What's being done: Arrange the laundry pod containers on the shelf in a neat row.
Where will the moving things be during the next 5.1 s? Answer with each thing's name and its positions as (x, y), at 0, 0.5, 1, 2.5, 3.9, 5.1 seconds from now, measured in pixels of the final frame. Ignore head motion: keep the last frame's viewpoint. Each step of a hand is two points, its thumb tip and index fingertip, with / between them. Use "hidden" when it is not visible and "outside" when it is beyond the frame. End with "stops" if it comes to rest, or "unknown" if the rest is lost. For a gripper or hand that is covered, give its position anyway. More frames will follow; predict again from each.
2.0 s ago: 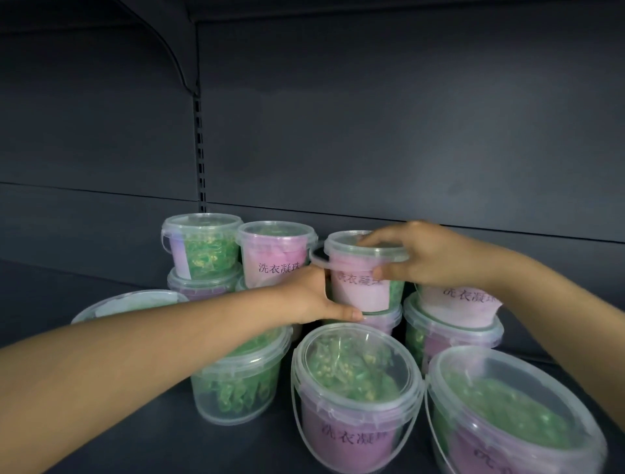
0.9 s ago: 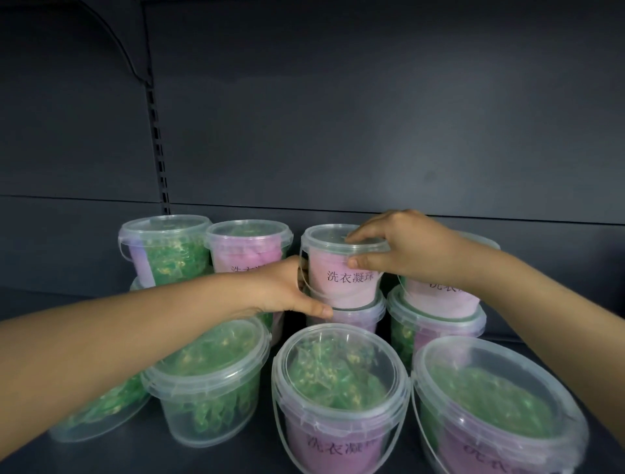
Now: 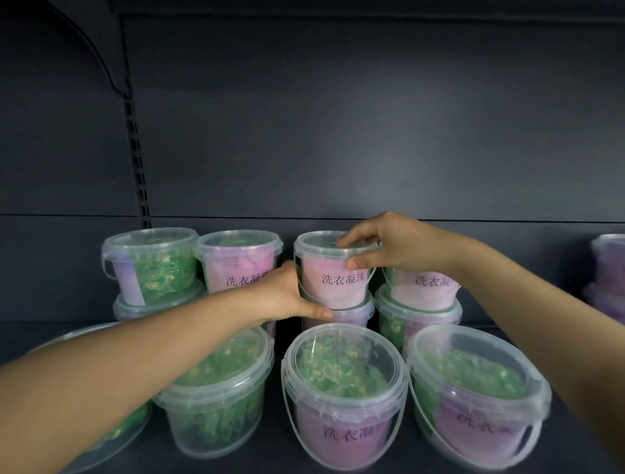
green laundry pod tub with pink label: (98, 415) (98, 415) (98, 415) (92, 407) (86, 399) (95, 399)
green laundry pod tub with pink label: (215, 393) (215, 393) (215, 393) (219, 391) (214, 410) (217, 396)
left hand: (339, 321)/(318, 270) (309, 304)/(293, 293) (182, 378)/(168, 327) (73, 416)/(124, 379) (42, 417)/(72, 396) (76, 411)/(97, 377)
right hand: (344, 265)/(333, 247) (350, 274)/(347, 244) (356, 394)/(363, 324) (184, 411)/(196, 347) (203, 423)/(176, 374) (176, 412)/(197, 358)

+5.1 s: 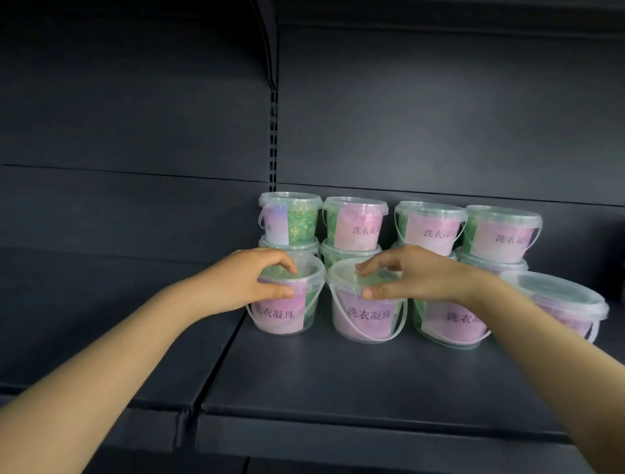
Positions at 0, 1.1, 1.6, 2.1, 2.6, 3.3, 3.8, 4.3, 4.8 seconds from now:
left hand: (295, 292)/(302, 275) (304, 250)/(302, 245) (266, 234)/(250, 220) (287, 251)/(284, 228) (283, 250)/(286, 228) (288, 252)/(288, 230) (290, 251)/(289, 230) (258, 235)/(251, 224) (351, 189)/(343, 182)
right hand: (359, 297)/(352, 274) (357, 264)/(357, 259) (277, 191)/(289, 187) (262, 205)/(277, 201) (292, 207)/(281, 201) (291, 210)/(283, 199) (285, 210)/(281, 199) (316, 204)/(314, 192) (374, 240)/(401, 252)

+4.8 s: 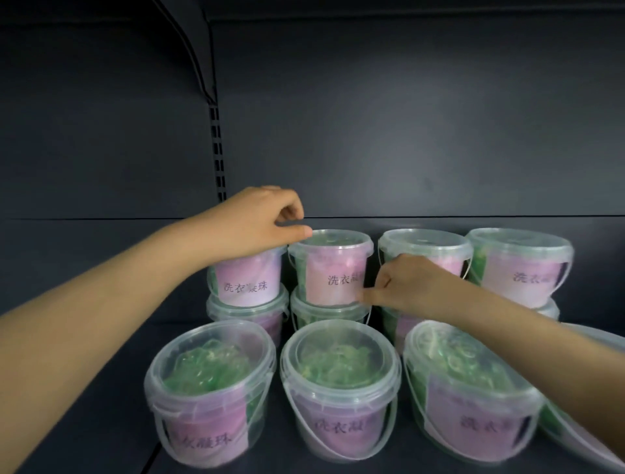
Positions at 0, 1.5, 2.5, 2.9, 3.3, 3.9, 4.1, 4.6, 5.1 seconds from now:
green laundry pod tub with pink label: (328, 311) (312, 316) (315, 314) (315, 314) (313, 314) (320, 314) (319, 312) (333, 307) (333, 307)
left hand: (313, 230)/(303, 219) (322, 268)/(346, 241) (320, 258)/(342, 237) (319, 256)/(342, 236) (325, 256)/(336, 238) (319, 259)/(331, 238) (316, 260)/(331, 239) (286, 267)/(292, 239) (195, 295)/(196, 269)
right hand: (352, 294)/(389, 307) (299, 322)/(331, 287) (297, 311)/(333, 284) (320, 322)/(350, 275) (323, 323)/(325, 284) (318, 317)/(357, 273) (315, 321)/(344, 285) (356, 308)/(371, 275) (325, 282)/(333, 251)

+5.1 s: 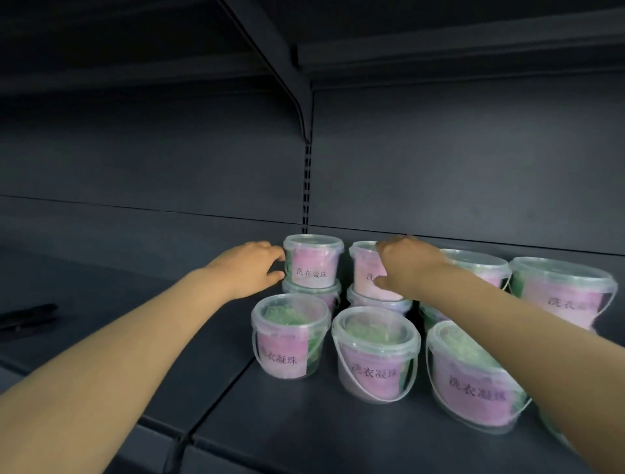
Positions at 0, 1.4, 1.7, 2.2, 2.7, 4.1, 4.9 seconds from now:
left hand: (285, 270)/(287, 254) (297, 276)/(291, 264) (295, 295)/(286, 283) unknown
right hand: (372, 275)/(382, 255) (372, 282)/(383, 250) (430, 359)/(440, 324) unknown

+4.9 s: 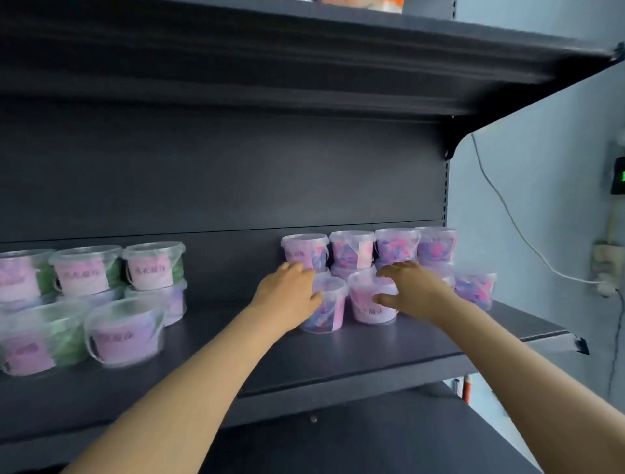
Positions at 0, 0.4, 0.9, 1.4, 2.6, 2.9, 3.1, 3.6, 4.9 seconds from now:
left hand: (322, 286)/(310, 274) (350, 288)/(336, 280) (309, 298)/(315, 289) (321, 299)/(326, 284) (332, 296)/(331, 285) (337, 287)/(327, 291) (359, 269)/(350, 272) (443, 261)/(428, 260) (434, 288)/(434, 276)
right hand: (371, 293)/(374, 268) (354, 295)/(358, 277) (369, 292)/(363, 287) (367, 298)/(360, 282) (375, 297)/(367, 283) (381, 293)/(373, 280) (412, 282)/(407, 274) (481, 276)/(481, 264) (466, 271)/(470, 271)

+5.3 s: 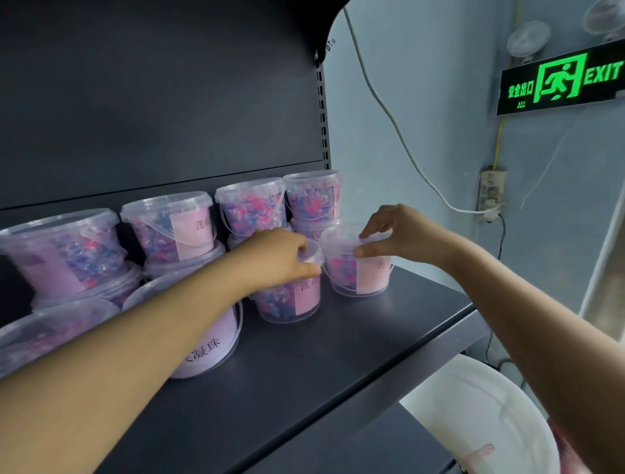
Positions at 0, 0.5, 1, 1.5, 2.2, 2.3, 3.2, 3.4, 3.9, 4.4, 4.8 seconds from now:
pink and blue laundry pod tub: (287, 284) (281, 284) (283, 284) (283, 284) (279, 286) (278, 286) (218, 274) stops
pink and blue laundry pod tub: (356, 260) (351, 261) (351, 258) (351, 258) (351, 259) (350, 259) (363, 245) stops
left hand: (323, 268)/(307, 249) (308, 271)/(307, 249) (303, 277)/(305, 249) (305, 273)/(300, 249) (294, 268)/(290, 255) (294, 267)/(291, 254) outside (19, 289)/(20, 272) (77, 297)/(77, 272) (66, 297)/(71, 267) (72, 304)/(87, 268)
right hand: (352, 250)/(358, 239) (353, 247)/(350, 237) (354, 248)/(345, 237) (354, 248)/(352, 233) (357, 253)/(358, 241) (358, 254)/(358, 240) (76, 237)/(95, 218) (13, 246)/(43, 215) (19, 256)/(39, 222) (33, 252)/(38, 223) (31, 257)/(41, 225)

